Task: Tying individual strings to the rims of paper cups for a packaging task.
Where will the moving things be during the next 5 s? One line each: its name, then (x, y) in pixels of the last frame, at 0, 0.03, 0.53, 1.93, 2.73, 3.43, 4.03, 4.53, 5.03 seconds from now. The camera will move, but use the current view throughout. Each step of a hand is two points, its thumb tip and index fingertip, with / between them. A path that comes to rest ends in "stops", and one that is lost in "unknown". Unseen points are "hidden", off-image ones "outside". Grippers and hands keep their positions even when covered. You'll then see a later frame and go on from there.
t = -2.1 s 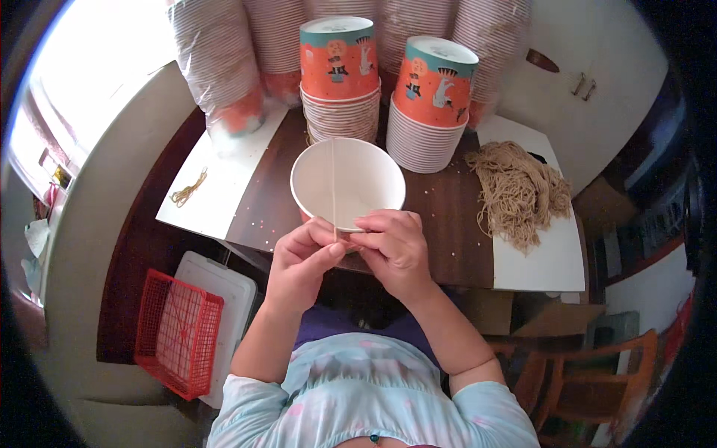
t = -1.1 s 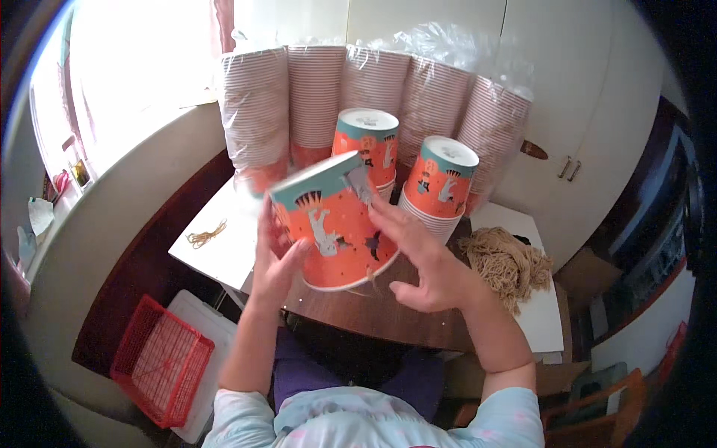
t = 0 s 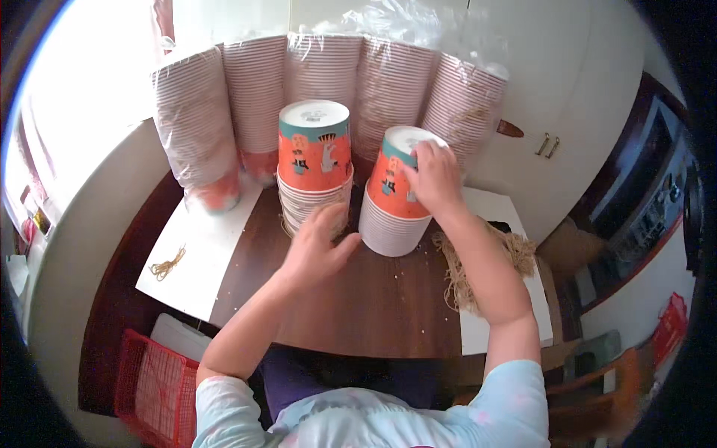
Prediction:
orange printed paper cup: (404, 174) (403, 174) (483, 104) (361, 295) (361, 295) (361, 295) (360, 293) (355, 304) (360, 326)
piece of tan twine: hidden hidden hidden (422, 332) (427, 341) (430, 341) (431, 311) (422, 312) (390, 295)
left hand: (356, 240)/(340, 204) (363, 238)/(344, 201) (367, 217)/(354, 196) (393, 364)/(392, 354) (363, 368)/(369, 369) (367, 389)/(369, 379) (318, 287)/(314, 273) (315, 276)/(331, 261) (343, 279)/(348, 274)
right hand: (404, 167)/(416, 155) (404, 162)/(417, 151) (547, 141)/(537, 134) (400, 354)/(398, 352) (381, 371)/(378, 364) (385, 381)/(383, 376) (401, 275)/(401, 271) (396, 285)/(399, 289) (391, 294)/(394, 291)

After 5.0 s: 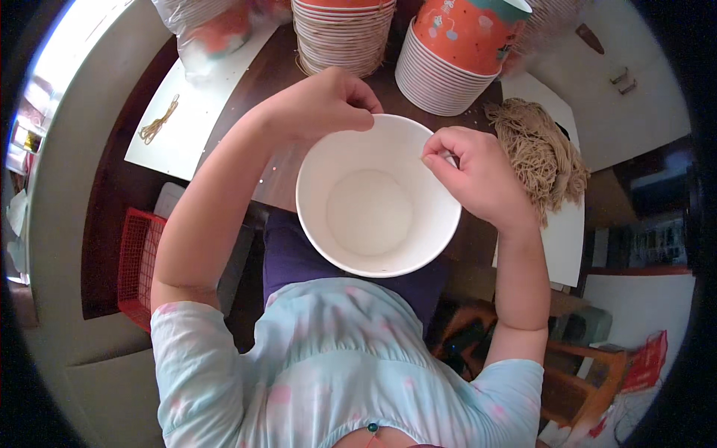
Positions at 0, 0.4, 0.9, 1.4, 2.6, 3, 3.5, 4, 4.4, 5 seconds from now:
orange printed paper cup: (379, 195) (376, 199) (396, 183) (418, 191) (423, 144) (418, 126) (411, 130) (410, 129) (412, 131) (323, 104)
piece of tan twine: (428, 158) (422, 159) (481, 204) (385, 146) (362, 174) (384, 187) (374, 229) (378, 229) (378, 204) (350, 198)
left hand: (365, 123)/(374, 119) (362, 130)/(366, 128) (360, 138)/(365, 119) (348, 137)/(363, 138) (348, 171)/(346, 176) (356, 171)/(368, 165) (366, 193)/(368, 174) (374, 194)/(364, 174) (370, 197)/(368, 183) (340, 182)/(332, 173)
right hand: (430, 157)/(434, 153) (428, 158)/(431, 152) (432, 137)/(436, 131) (389, 149)/(392, 152) (412, 206)/(429, 156) (396, 194)/(403, 191) (390, 200)/(398, 177) (393, 199)/(390, 180) (393, 213)/(394, 208) (355, 190)/(339, 174)

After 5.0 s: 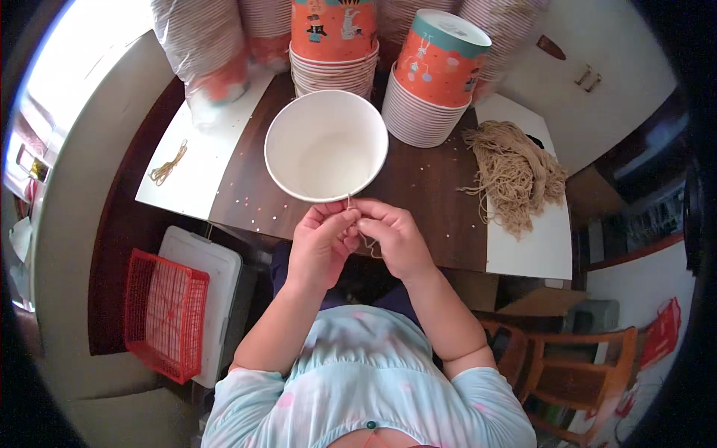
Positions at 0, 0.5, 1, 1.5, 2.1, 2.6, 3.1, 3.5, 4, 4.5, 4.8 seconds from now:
orange printed paper cup: (326, 147) (360, 146) (360, 146) (361, 144) (354, 147) (342, 153) (355, 152) (399, 171) (423, 166) stops
piece of tan twine: (356, 224) (359, 208) (363, 220) (361, 202) (361, 213) (361, 213) (389, 239) (346, 215) (360, 210) (376, 204) (378, 205)
left hand: (347, 211)/(340, 205) (350, 206)/(338, 197) (355, 210)/(339, 198) (355, 215)/(355, 206) (340, 210)/(339, 205) (349, 225)/(352, 226) (387, 286)/(392, 286) (249, 237)/(249, 243) (384, 153)/(391, 185) (361, 202)/(370, 217) (366, 205)/(371, 220)
right hand: (360, 218)/(345, 205) (370, 202)/(351, 196) (369, 200)/(362, 203) (370, 203)/(360, 199) (373, 195)/(364, 197) (386, 197)/(392, 184) (378, 202)/(380, 196) (447, 204)/(450, 199) (379, 201)/(373, 145) (399, 195)/(398, 187) (399, 200)/(402, 197)

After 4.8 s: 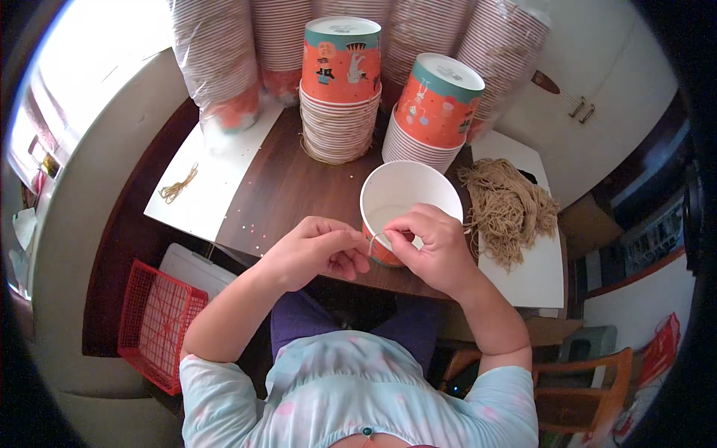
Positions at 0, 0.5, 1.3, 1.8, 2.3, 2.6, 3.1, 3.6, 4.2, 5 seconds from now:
orange printed paper cup: (410, 208) (410, 208) (410, 208) (410, 211) (418, 207) (415, 221) (397, 210) (415, 239) (413, 242) (371, 222)
piece of tan twine: (373, 240) (379, 253) (414, 244) (399, 240) (387, 218) (412, 244) (359, 249) (387, 223) (394, 241) (366, 270)
left hand: (363, 239)/(366, 252) (367, 260)/(363, 259) (366, 211)/(364, 197) (356, 181)/(364, 177) (362, 207)/(366, 202) (358, 232)/(355, 235) (346, 257)/(350, 260) (370, 259)/(378, 255) (355, 267)/(355, 262) (357, 277)/(354, 274)
right hand: (392, 236)/(395, 233) (376, 262)/(368, 210) (387, 209)/(388, 210) (378, 186)/(382, 191) (374, 202)/(379, 209) (390, 228)/(378, 215) (410, 255)/(409, 244) (386, 230)/(387, 219) (373, 277)/(376, 269) (373, 282)/(374, 268)

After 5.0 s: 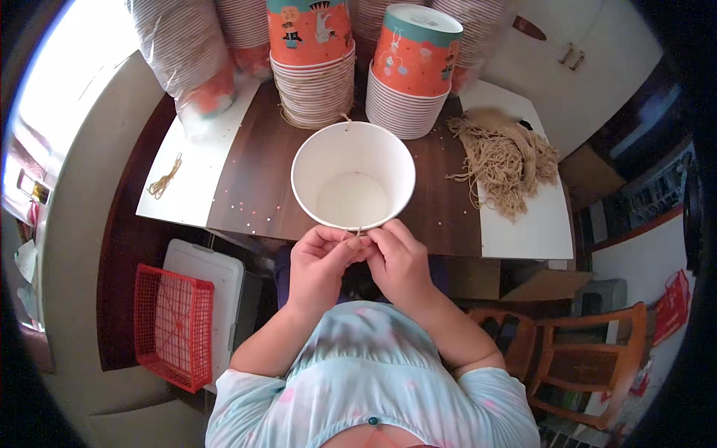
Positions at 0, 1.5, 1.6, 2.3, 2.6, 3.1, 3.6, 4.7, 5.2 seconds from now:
orange printed paper cup: (353, 177) (322, 172) (322, 173) (335, 172) (324, 172) (333, 165) (335, 163) (359, 167) (347, 146)
piece of tan twine: (358, 232) (317, 192) (316, 192) (338, 200) (327, 200) (329, 195) (337, 197) (325, 172) (322, 221)
left hand: (350, 240)/(346, 237) (324, 238)/(320, 234) (323, 237)/(319, 234) (337, 241)/(334, 233) (332, 241)/(330, 234) (327, 229)/(325, 226) (333, 216)/(332, 216) (305, 192)/(311, 196) (260, 172)/(283, 160)
right hand: (368, 244)/(367, 229) (344, 227)/(332, 223) (345, 229)/(333, 224) (355, 226)/(345, 225) (356, 220)/(343, 221) (356, 220)/(347, 217) (355, 221)/(361, 208) (351, 225)/(355, 207) (405, 166)/(399, 133)

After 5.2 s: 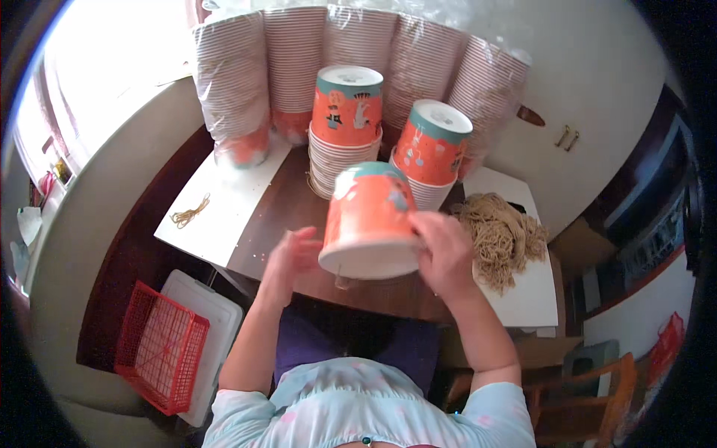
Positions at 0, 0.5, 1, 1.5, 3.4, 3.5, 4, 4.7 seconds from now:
orange printed paper cup: (371, 222) (338, 60) (351, 97) (347, 106) stops
orange printed paper cup: (432, 143) (432, 143) (432, 143) (428, 137) (396, 252) (404, 251) stops
piece of tan twine: hidden hidden hidden hidden (455, 255) (450, 255) (463, 251) (475, 198)
left hand: (293, 230)/(311, 224) (300, 146)/(275, 98) (345, 113)/(319, 86) (389, 180)/(364, 137) (346, 223)/(349, 214) (349, 217)/(348, 204) (350, 224)/(354, 209) (422, 220)/(423, 203)
right hand: (414, 242)/(413, 216) (404, 101)/(414, 67) (362, 122)/(387, 87) (433, 141)/(447, 126) (468, 250)/(470, 247) (456, 256)/(458, 251) (478, 239)/(476, 239) (485, 190)/(486, 194)

